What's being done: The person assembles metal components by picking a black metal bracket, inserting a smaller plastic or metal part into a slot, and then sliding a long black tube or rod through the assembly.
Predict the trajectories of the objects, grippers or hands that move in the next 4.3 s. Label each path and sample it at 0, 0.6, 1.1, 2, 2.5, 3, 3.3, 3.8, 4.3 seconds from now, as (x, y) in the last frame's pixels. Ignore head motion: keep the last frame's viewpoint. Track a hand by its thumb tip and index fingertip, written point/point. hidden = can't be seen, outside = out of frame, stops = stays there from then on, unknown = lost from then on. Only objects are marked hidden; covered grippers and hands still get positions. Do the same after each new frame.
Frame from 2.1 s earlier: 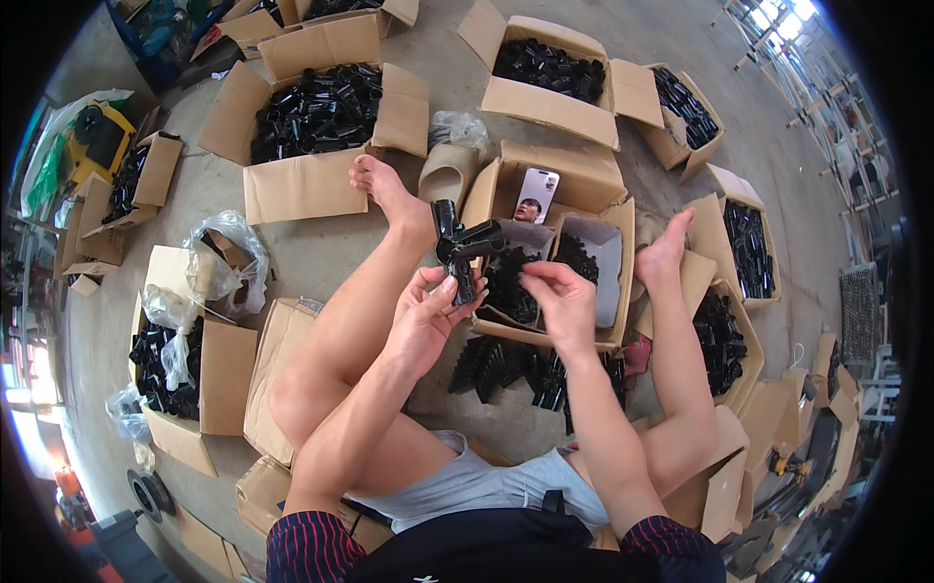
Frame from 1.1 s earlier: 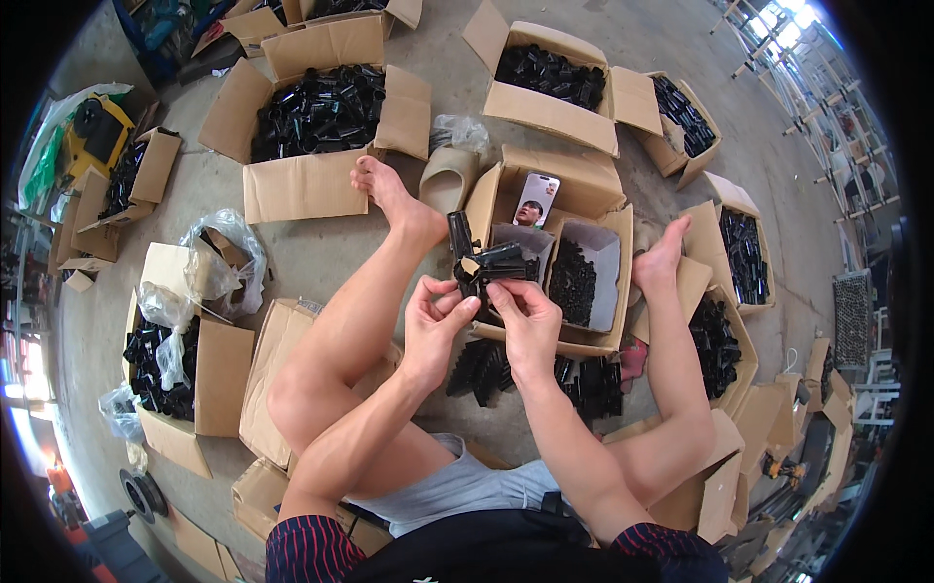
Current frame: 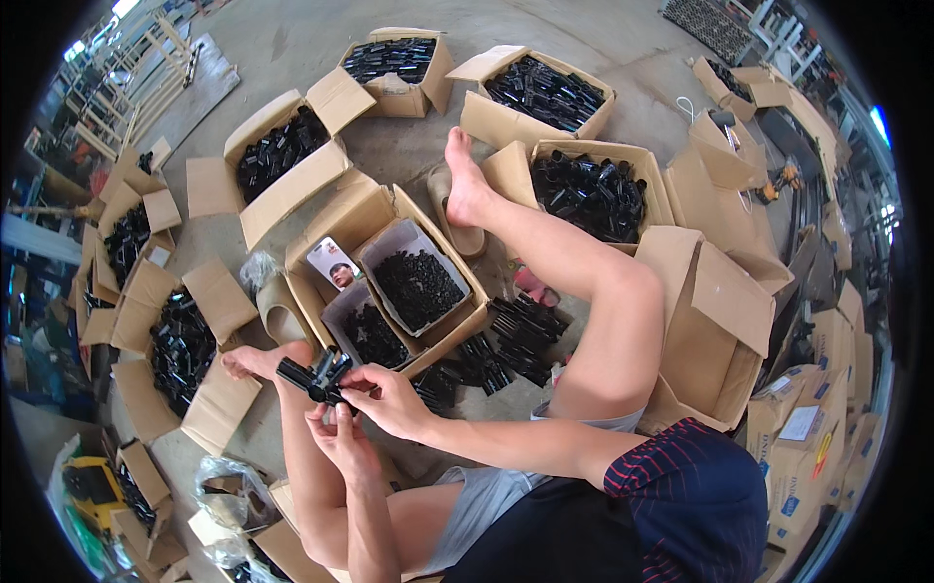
black metal pipe-joint bracket: (320, 380) (400, 403) (416, 400) (412, 441) (422, 411) (463, 355) (498, 229) hidden hidden
left hand: (341, 407)/(324, 405) (419, 432)/(405, 431) (430, 432)/(417, 428) (436, 466)/(415, 469) (439, 440)/(418, 440) (469, 388)/(446, 384) (505, 250)/(488, 247) (410, 352)/(407, 351) (424, 432)/(409, 420)
right hand: (344, 393)/(347, 387) (426, 418)/(424, 409) (445, 418)/(439, 409) (439, 453)/(434, 447) (442, 425)/(437, 422) (477, 376)/(473, 374) (468, 377)/(458, 381) (450, 405)/(441, 415) (473, 396)/(470, 389)

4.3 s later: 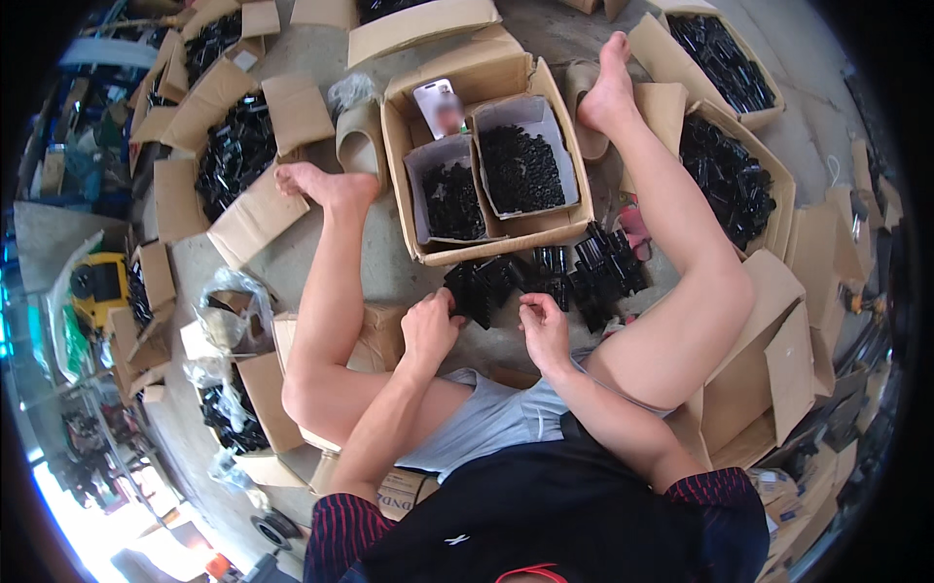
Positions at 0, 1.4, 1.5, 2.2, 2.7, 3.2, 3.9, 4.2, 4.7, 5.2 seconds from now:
black metal pipe-joint bracket: (464, 302) (495, 340) (494, 340) (495, 315) (477, 259) (444, 256) (437, 256) (403, 237) (289, 232) (313, 227)
left hand: (458, 320)/(449, 301) (488, 356)/(495, 343) (487, 355)/(495, 342) (495, 326)/(499, 307) (455, 262)/(470, 248) (450, 287)/(464, 259) (448, 290)/(457, 257) (418, 267)/(415, 249) (309, 244)/(299, 233) (330, 239)/(323, 224)
right hand: (524, 307)/(525, 299) (501, 317)/(497, 310) (501, 317)/(497, 308) (515, 314)/(514, 294) (492, 253)/(491, 233) (475, 253)/(465, 235) (467, 248)/(459, 230) (458, 206)/(455, 169) (477, 212)/(476, 204) (481, 208)/(481, 204)

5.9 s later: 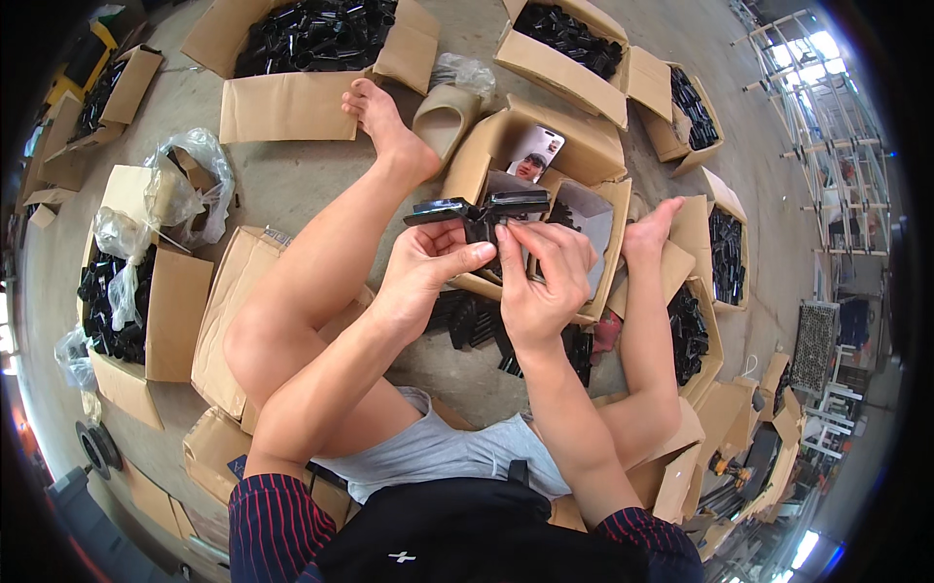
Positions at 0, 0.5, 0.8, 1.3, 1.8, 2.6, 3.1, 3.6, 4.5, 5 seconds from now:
black metal pipe-joint bracket: (480, 216) (474, 222) (468, 230) (501, 241) (494, 224) (467, 240) (491, 237) (483, 233) stops
left hand: (487, 248)/(483, 228) (483, 250)/(469, 234) (479, 252)/(454, 237) (480, 251)/(486, 248) (469, 229)/(485, 226) (453, 240)/(457, 237) (469, 253)/(466, 244) stops
right hand: (503, 234)/(513, 227) (497, 239)/(497, 231) (484, 241)/(482, 231) (506, 244)/(492, 242) (580, 239)/(578, 238) (550, 258)/(545, 259) (531, 246)/(532, 232) (501, 243)/(501, 235) stops

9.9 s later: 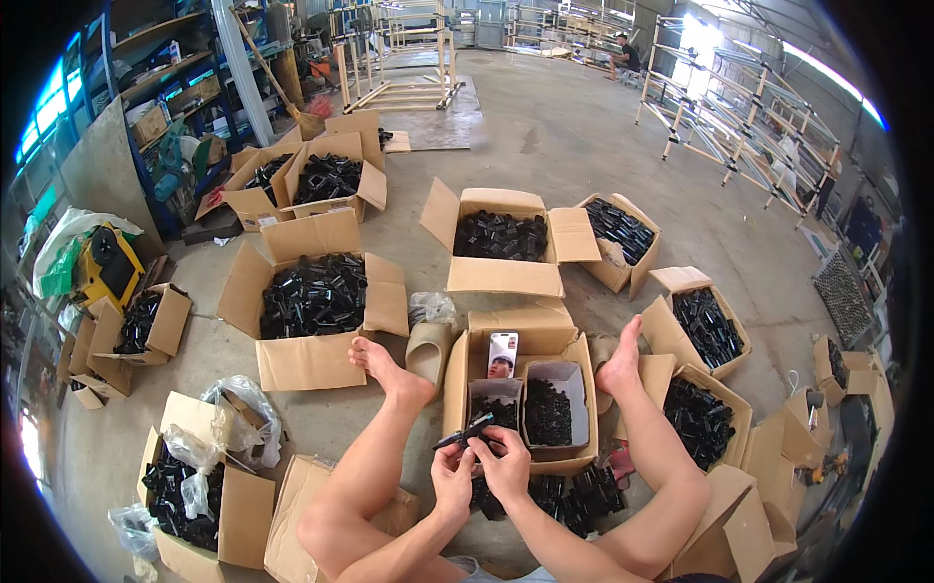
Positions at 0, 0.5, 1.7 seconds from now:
left hand: (470, 450)/(465, 446) (479, 453)/(470, 448) (461, 429)/(455, 410)
right hand: (475, 440)/(484, 437) (481, 442)/(495, 444) (558, 441)/(556, 437)

